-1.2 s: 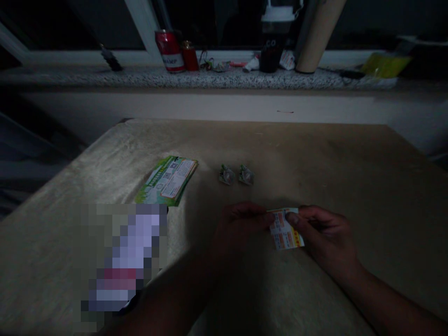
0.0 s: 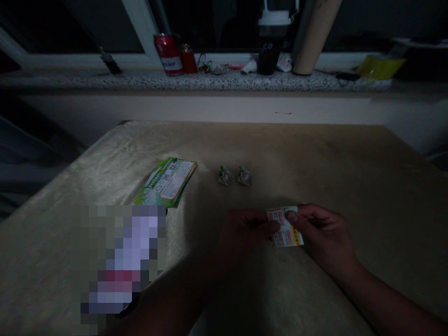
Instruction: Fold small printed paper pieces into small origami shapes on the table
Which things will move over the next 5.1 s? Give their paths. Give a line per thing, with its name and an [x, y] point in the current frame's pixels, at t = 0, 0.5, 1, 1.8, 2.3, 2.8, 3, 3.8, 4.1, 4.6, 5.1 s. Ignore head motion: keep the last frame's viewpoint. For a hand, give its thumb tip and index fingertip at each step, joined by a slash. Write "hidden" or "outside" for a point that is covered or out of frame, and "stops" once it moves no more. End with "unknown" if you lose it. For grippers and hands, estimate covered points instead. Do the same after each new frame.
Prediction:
small folded printed paper: [285, 228] [285, 231] [284, 223] [286, 220] [287, 223] [289, 220] [289, 220] [290, 220] [287, 219] [282, 211] [281, 213]
left hand: [281, 225]/[281, 227] [285, 231]/[280, 231] [286, 232]/[284, 231] [288, 233]/[280, 235] [286, 230]/[280, 235] [285, 229]/[280, 239] [286, 228]/[279, 240] [277, 228]/[269, 236] [278, 228]/[271, 235] [269, 212]/[270, 222] [270, 213]/[272, 223]
right hand: [287, 215]/[289, 221] [289, 215]/[285, 222] [284, 222]/[275, 222] [287, 218]/[277, 215] [292, 224]/[280, 218] [293, 219]/[281, 216] [289, 223]/[280, 223] [318, 196]/[316, 205] [300, 208]/[295, 212] [299, 213]/[292, 219] [297, 219]/[290, 226]

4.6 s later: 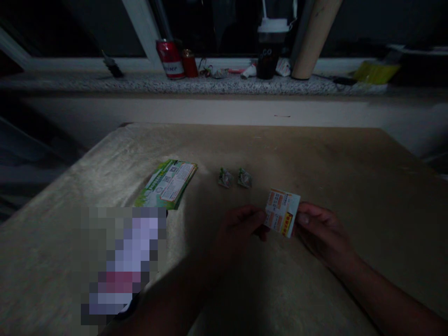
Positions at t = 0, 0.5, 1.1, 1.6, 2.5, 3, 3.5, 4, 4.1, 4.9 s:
small folded printed paper: [281, 213] [281, 215] [285, 219] [294, 226] [276, 223] [271, 229] stops
left hand: [268, 214]/[270, 223] [270, 215]/[272, 224] [277, 222]/[276, 236] [272, 246]/[292, 208] [262, 243]/[279, 234] [264, 246]/[274, 240] [260, 248]/[271, 243] [260, 252]/[267, 253] [260, 251]/[266, 252] [258, 243]/[272, 237]
right hand: [299, 215]/[291, 221] [296, 221]/[289, 227] [281, 225]/[288, 228] [282, 225]/[288, 231] [275, 227]/[274, 211] [278, 228]/[270, 226] [275, 232]/[267, 231] [278, 236]/[268, 232] [279, 237]/[268, 233] [278, 240]/[267, 228]

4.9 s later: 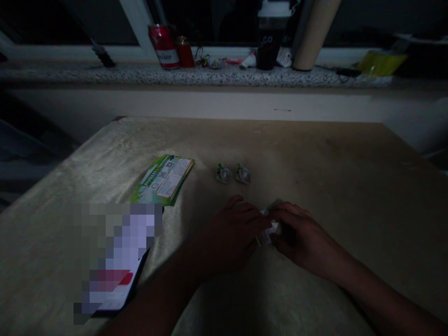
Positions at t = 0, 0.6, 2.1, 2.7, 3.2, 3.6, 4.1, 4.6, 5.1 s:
left hand: [257, 239]/[271, 233] [259, 238]/[266, 238] [257, 223]/[254, 222] [259, 223]/[256, 223] [259, 224]/[256, 223] [258, 223]/[253, 221] [259, 223]/[253, 223] [260, 221]/[253, 223] [263, 224]/[252, 220]

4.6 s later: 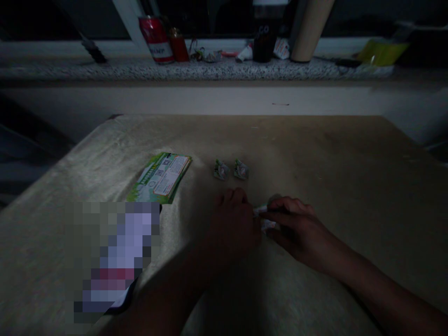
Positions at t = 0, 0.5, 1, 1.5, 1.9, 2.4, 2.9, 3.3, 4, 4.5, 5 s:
left hand: [259, 217]/[252, 219] [262, 220]/[251, 216] [260, 217]/[248, 217] [260, 218]/[245, 216] [261, 219]/[244, 217] [258, 219]/[244, 218] [252, 218]/[244, 217] [254, 219]/[259, 219] [249, 218]/[255, 217] [250, 221]/[254, 218] [257, 227]/[262, 225]

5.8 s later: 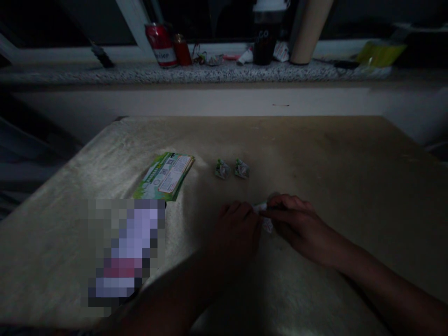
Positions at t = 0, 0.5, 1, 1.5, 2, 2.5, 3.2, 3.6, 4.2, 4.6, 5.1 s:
left hand: [261, 221]/[261, 225] [267, 230]/[260, 221] [264, 233]/[263, 221] [262, 228]/[263, 222] [261, 226]/[262, 220] [260, 226]/[260, 220] [252, 216]/[255, 218] [255, 220]/[255, 219] [263, 224]/[255, 218] [252, 218]/[248, 217] [236, 212]/[238, 214]
right hand: [278, 222]/[257, 215] [278, 224]/[257, 215] [280, 223]/[257, 213] [277, 222]/[262, 200] [273, 226]/[260, 211] [272, 228]/[255, 214] [265, 218]/[262, 220] [265, 213]/[262, 215] [272, 229]/[258, 215] [272, 229]/[260, 217] [272, 229]/[260, 212]

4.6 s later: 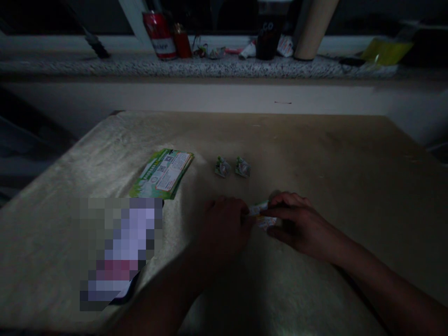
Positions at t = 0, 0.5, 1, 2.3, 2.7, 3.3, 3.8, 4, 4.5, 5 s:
small folded printed paper: [262, 217] [260, 216] [265, 214] [267, 215] [265, 215] [265, 212] [271, 202] [273, 203] [273, 221] [271, 222]
left hand: [252, 218]/[247, 216] [236, 211]/[238, 213] [256, 221]/[252, 207] [258, 222]/[254, 215] [258, 221]/[256, 210] [257, 215]/[253, 219] [256, 218]/[261, 216] [255, 218]/[264, 214] [250, 221]/[255, 209] [257, 230]/[260, 226]
right hand: [272, 228]/[260, 216] [272, 229]/[260, 211] [270, 226]/[267, 196] [273, 221]/[271, 211] [273, 221]/[271, 210] [273, 218]/[275, 185] [281, 207]/[286, 186] [283, 202]/[287, 198] [279, 207]/[273, 207] [276, 213]/[270, 210]

